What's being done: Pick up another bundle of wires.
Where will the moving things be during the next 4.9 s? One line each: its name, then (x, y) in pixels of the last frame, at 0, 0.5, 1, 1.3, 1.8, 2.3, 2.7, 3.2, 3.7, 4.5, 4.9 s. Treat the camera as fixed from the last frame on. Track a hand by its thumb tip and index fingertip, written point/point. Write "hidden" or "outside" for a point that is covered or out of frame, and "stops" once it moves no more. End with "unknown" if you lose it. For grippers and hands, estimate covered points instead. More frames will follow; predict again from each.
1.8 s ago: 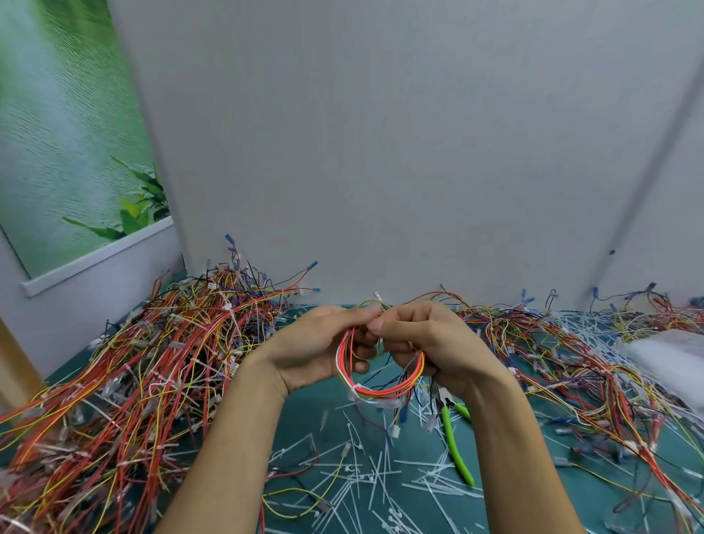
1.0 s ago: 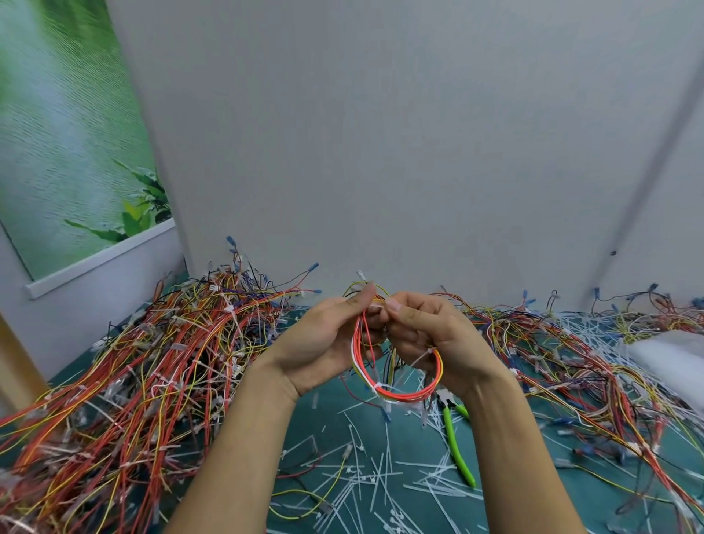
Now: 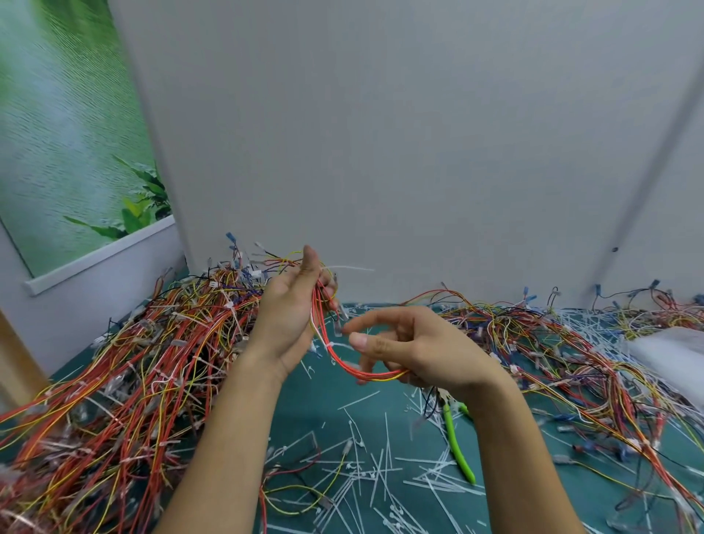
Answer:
red and yellow wire bundle: (343, 366) (373, 324) (373, 334) (373, 334) (371, 334) (350, 319) (339, 313) (351, 304) (354, 303) (358, 301) (348, 308)
left hand: (313, 248)/(325, 280) (341, 274)/(344, 308) (384, 306)/(384, 321) (385, 307)/(385, 323) (383, 305)/(390, 315) (337, 273)/(342, 290) (323, 260)/(333, 276) (375, 302)/(380, 311) (374, 301)/(373, 305) (377, 295)/(377, 297) (357, 282)/(358, 291)
right hand: (353, 335)/(344, 336) (370, 314)/(375, 332) (370, 314)/(381, 333) (374, 312)/(372, 330) (378, 303)/(382, 328) (401, 301)/(380, 296) (369, 339)/(359, 333) (371, 310)/(373, 308) (370, 308)/(375, 324) (374, 299)/(382, 310) (390, 290)/(392, 295)

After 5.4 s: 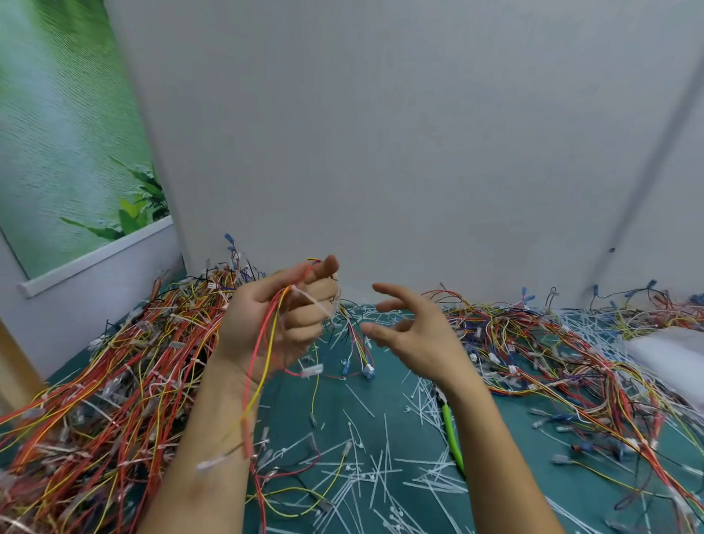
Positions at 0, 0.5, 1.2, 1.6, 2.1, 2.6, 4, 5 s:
red and yellow wire bundle: (303, 281) (359, 274) (379, 267) (382, 292) (382, 274) (378, 298) (385, 338) (333, 365)
left hand: (323, 272)/(348, 271) (349, 271)/(368, 294) (345, 283)/(358, 253) (362, 277)/(371, 286) (383, 294)/(390, 274) (364, 265)/(372, 277) (347, 268)/(358, 269) (314, 263)/(319, 259)
right hand: (363, 324)/(374, 283) (396, 290)/(390, 289) (432, 298)/(414, 259) (374, 296)/(373, 271) (403, 264)/(403, 265) (390, 268)/(384, 287) (450, 265)/(437, 269) (431, 343)/(430, 354)

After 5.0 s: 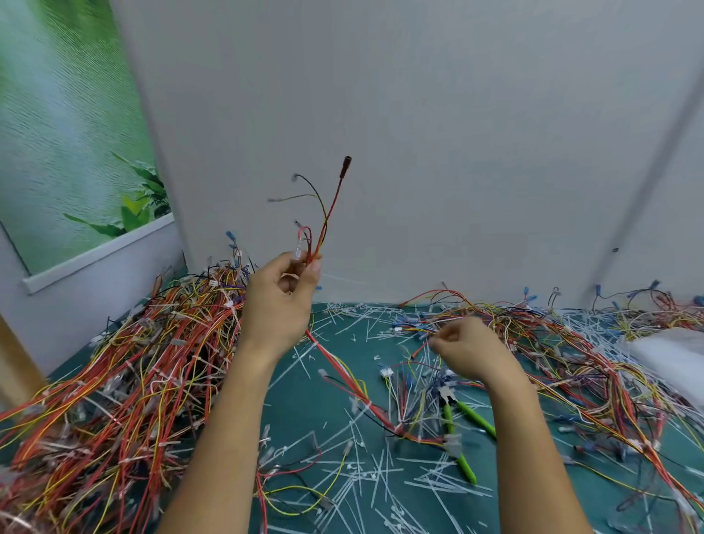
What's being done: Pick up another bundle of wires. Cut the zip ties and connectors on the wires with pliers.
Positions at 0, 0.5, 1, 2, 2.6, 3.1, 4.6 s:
red and yellow wire bundle: (336, 363) (337, 369) (341, 367) (371, 360) (374, 346) (356, 336) (375, 353)
green-handled cutting pliers: (455, 418) (451, 423) (453, 415) (420, 323) (418, 318) (397, 293) (427, 289)
left hand: (317, 261)/(322, 257) (324, 265)/(329, 269) (333, 266)/(339, 267) (350, 277)/(349, 282) (347, 276)/(337, 287) (347, 278)/(342, 288) (355, 274)/(355, 281)
right hand: (434, 342)/(432, 353) (430, 414)/(452, 386) (449, 381)/(450, 378) (414, 303)/(387, 304) (417, 283)/(399, 298) (386, 299)/(345, 292) (383, 288)/(401, 266)

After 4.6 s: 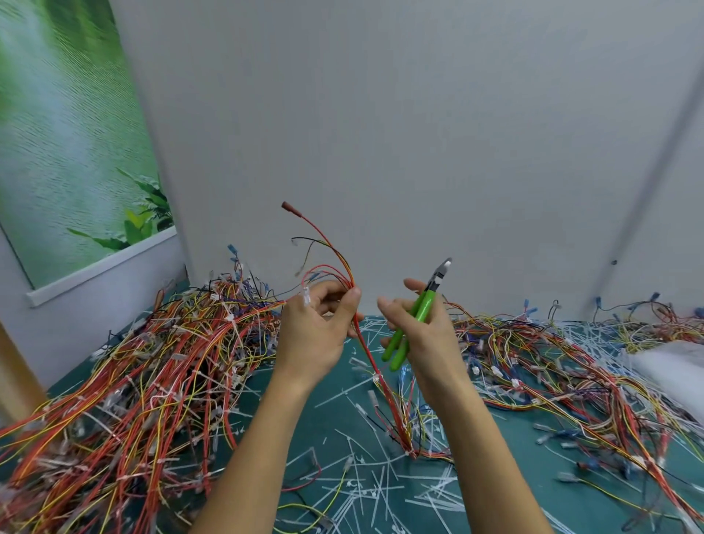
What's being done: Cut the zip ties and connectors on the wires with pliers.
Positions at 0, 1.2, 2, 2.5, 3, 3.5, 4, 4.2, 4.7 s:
red and yellow wire bundle: (374, 368) (400, 362) (407, 365) (378, 327) (385, 300) (375, 289) (376, 292) (371, 285) (369, 298)
green-handled cutting pliers: (421, 308) (437, 309) (430, 317) (433, 323) (476, 323) (440, 343) (462, 318) (472, 315) (431, 348)
left hand: (354, 289)/(354, 295) (386, 318)/(394, 303) (395, 337)/(391, 352) (325, 281)/(331, 291) (311, 263)/(329, 267) (308, 260)/(323, 258) (299, 257)/(322, 267) (291, 262)/(301, 254) (311, 257)/(325, 236)
right hand: (382, 303)/(399, 281) (403, 299)/(415, 284) (396, 309)/(407, 295) (404, 318)/(404, 308) (461, 303)/(456, 298) (417, 321)/(406, 334) (463, 292)/(452, 298) (473, 292)/(465, 296) (415, 324)/(408, 328)

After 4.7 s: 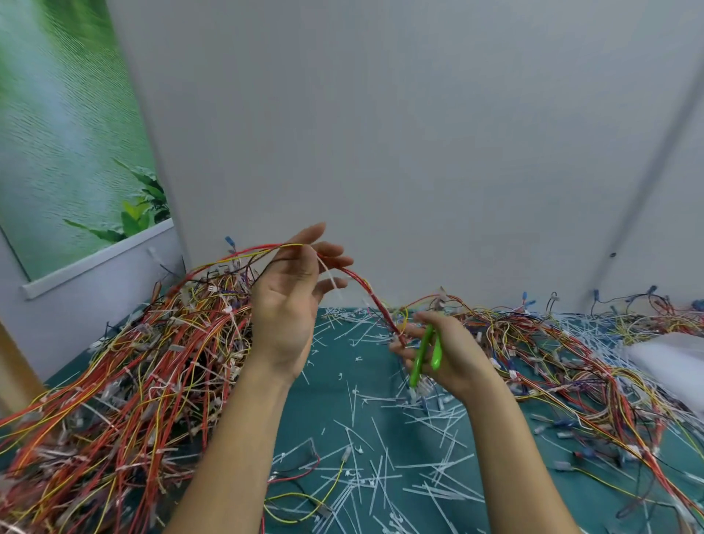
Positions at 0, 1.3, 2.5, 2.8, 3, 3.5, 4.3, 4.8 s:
red and yellow wire bundle: (368, 290) (406, 339) (384, 335) (390, 336) (389, 333) (385, 336) (378, 338) (394, 337)
green-handled cutting pliers: (430, 339) (437, 300) (433, 305) (421, 299) (421, 299) (416, 304) (411, 306) (416, 317)
left hand: (310, 247)/(324, 227) (394, 296)/(411, 274) (375, 284)/(374, 273) (385, 288)/(384, 278) (381, 288)/(386, 281) (380, 299)/(396, 303) (373, 300)/(368, 298) (382, 294)/(383, 278)
right hand: (414, 315)/(407, 320) (412, 284)/(423, 274) (398, 297)/(409, 283) (390, 291)/(392, 286) (389, 289)/(395, 285) (378, 300)/(392, 290) (373, 304)/(388, 292) (387, 293)/(391, 290)

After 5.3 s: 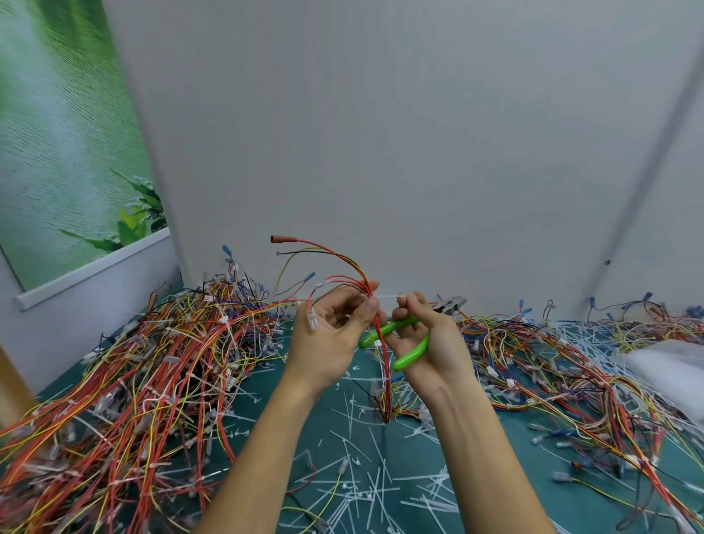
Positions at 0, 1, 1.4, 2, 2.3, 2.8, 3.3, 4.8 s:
red and yellow wire bundle: (383, 347) (370, 343) (357, 347) (356, 344) (356, 341) (356, 337) (354, 341) (354, 345)
green-handled cutting pliers: (416, 327) (426, 314) (397, 322) (379, 325) (376, 324) (375, 321) stops
left hand: (375, 301)/(377, 284) (349, 281)/(344, 285) (332, 279)/(329, 284) (333, 278)/(333, 285) (336, 278)/(336, 284) (338, 280)/(338, 286) (339, 281)/(346, 276) (348, 285)/(358, 280)
right hand: (401, 297)/(408, 294) (422, 291)/(408, 306) (384, 343)/(378, 328) (365, 352)/(355, 325) (361, 346)/(355, 320) (358, 337)/(355, 318) (355, 328)/(343, 315) (357, 329)/(348, 335)

